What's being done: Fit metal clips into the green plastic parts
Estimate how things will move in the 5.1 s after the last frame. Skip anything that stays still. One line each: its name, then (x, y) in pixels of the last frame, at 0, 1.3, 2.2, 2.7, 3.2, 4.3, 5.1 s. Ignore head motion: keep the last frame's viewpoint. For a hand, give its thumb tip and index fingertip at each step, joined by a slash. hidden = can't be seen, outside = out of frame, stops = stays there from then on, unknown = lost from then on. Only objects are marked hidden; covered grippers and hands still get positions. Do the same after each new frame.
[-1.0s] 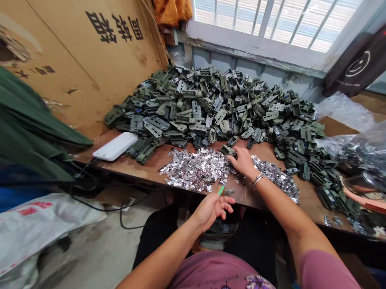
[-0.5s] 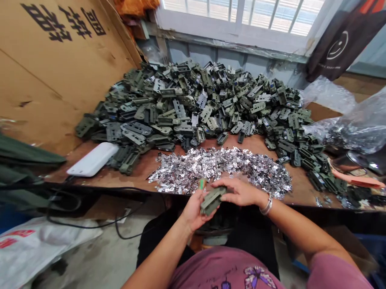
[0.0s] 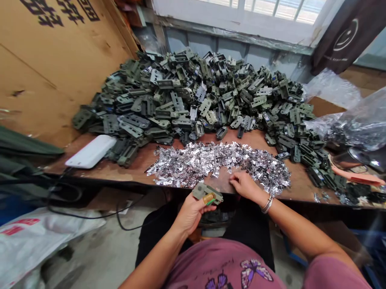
green plastic part: (207, 193) (212, 208) (201, 211) (201, 211) (210, 201) (207, 204) (206, 209)
left hand: (215, 196)/(212, 191) (222, 220)/(217, 205) (207, 201)/(210, 195) (208, 200)/(207, 199) (219, 206)/(215, 198) (213, 214)/(209, 206) (216, 216)/(210, 212)
right hand: (232, 181)/(231, 183) (227, 210)/(219, 213) (213, 185)/(209, 184) (232, 180)/(232, 184) (217, 198)/(216, 200) (216, 206)/(209, 207) (220, 204)/(215, 197)

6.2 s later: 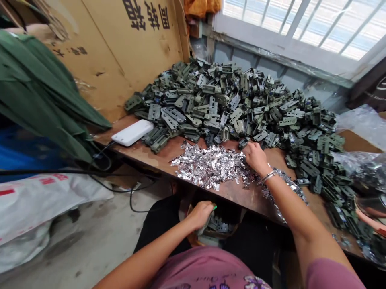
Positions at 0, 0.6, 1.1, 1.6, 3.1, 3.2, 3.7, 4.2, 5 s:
green plastic part: (244, 144) (219, 201) (224, 207) (225, 207) (225, 215) (224, 215) (220, 217) (224, 221) (227, 217)
left hand: (216, 205)/(210, 213) (217, 197)/(226, 202) (233, 210)/(228, 209) (236, 210)/(230, 208) (231, 226)/(223, 216) (232, 228)/(223, 218) (230, 228)/(225, 214) (228, 236)/(228, 212) (235, 211)/(233, 202)
right hand: (248, 153)/(246, 145) (233, 203)/(227, 198) (241, 186)/(243, 189) (244, 183)/(242, 184) (243, 218)/(237, 216) (241, 221)/(234, 218) (241, 223)/(236, 213) (235, 216)/(231, 204) (242, 200)/(246, 207)

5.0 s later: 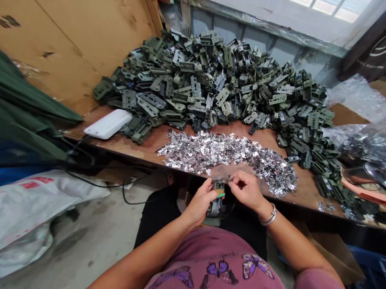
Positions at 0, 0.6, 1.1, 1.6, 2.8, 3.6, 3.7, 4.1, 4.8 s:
green plastic part: (253, 128) (253, 128) (253, 128) (253, 128) (222, 187) (221, 192) (220, 191) (219, 187) (221, 194)
left hand: (224, 192)/(223, 184) (222, 198)/(219, 191) (222, 202)/(215, 194) unknown
right hand: (231, 182)/(235, 187) (222, 190)/(221, 191) (223, 194)/(215, 189) (245, 161)/(243, 158) (233, 175)/(229, 173) (247, 169)/(248, 171) (243, 171)/(244, 173) (242, 174)/(238, 174) (238, 193)/(233, 194)

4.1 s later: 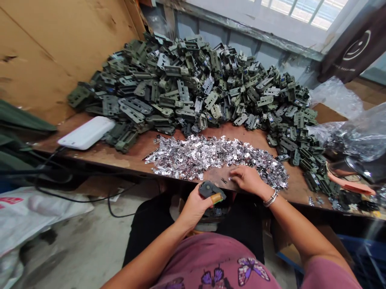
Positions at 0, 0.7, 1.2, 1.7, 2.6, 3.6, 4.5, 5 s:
green plastic part: (212, 192) (214, 199) (212, 205) (206, 207) (207, 208) (207, 207) (209, 200) (196, 201)
left hand: (220, 196)/(213, 190) (221, 206)/(217, 193) (220, 213)/(218, 199) (216, 214)/(209, 202) (214, 215)/(210, 200) (214, 196)/(212, 195) (217, 207)/(213, 201) (205, 201)/(200, 208)
right hand: (234, 176)/(231, 176) (230, 196)/(226, 197) (228, 203)/(222, 202) (230, 201)/(227, 195) (220, 201)/(218, 194) (242, 180)/(244, 184) (217, 199)/(214, 201) (223, 194)/(218, 186)

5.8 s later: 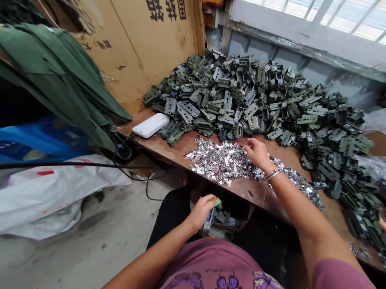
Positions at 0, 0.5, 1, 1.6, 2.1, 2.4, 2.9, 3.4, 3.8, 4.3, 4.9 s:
green plastic part: (209, 218) (213, 205) (228, 208) (228, 209) hidden hidden hidden hidden hidden hidden hidden
green plastic part: hidden (241, 134) (258, 188) (256, 204) (253, 205) (250, 208) (243, 211) (245, 212) (241, 216) (240, 215) (235, 211)
left hand: (220, 198)/(216, 206) (227, 214)/(223, 196) (229, 214)/(229, 217) (238, 220)/(236, 211) (232, 204)/(230, 210) (249, 216)/(249, 212) (251, 209)/(244, 211) (251, 221)/(251, 204) (251, 230)/(248, 214) (248, 228)/(243, 212) (244, 222)/(239, 205)
right hand: (245, 145)/(245, 141) (244, 136)/(243, 132) (265, 198)/(263, 185) (263, 215)/(261, 202) (260, 216)/(260, 200) (256, 223)/(258, 203) (281, 192)/(279, 194) (262, 211)/(258, 215) (261, 222)/(251, 219) (259, 218)/(256, 211) (258, 220)/(259, 206)

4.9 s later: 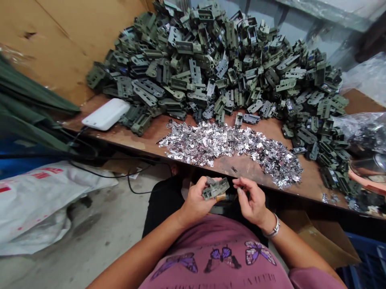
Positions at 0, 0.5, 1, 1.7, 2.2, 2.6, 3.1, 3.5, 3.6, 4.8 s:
green plastic part: (215, 189) (216, 190) (218, 198) (207, 192) (211, 192) (213, 188) (213, 185) (212, 187) (213, 189) (204, 193)
small metal clip: (234, 169) (234, 169) (234, 169) (234, 169) (226, 162) (212, 182) hidden hidden hidden hidden
left hand: (224, 197)/(219, 182) (225, 198)/(219, 185) (221, 218)/(225, 188) (214, 181)/(212, 182) (218, 185)/(217, 180) (220, 193)/(219, 182) (216, 194)/(213, 188) (216, 197)/(212, 190) (215, 198)/(212, 192) (209, 192)/(208, 199)
right hand: (238, 192)/(237, 180) (236, 185)/(237, 176) (231, 195)/(228, 179) (242, 165)/(235, 165) (228, 162)/(229, 166) (217, 183)/(217, 185) (220, 186)/(213, 187) (220, 188)/(212, 188) (220, 190)/(211, 189) (238, 171)/(235, 170)

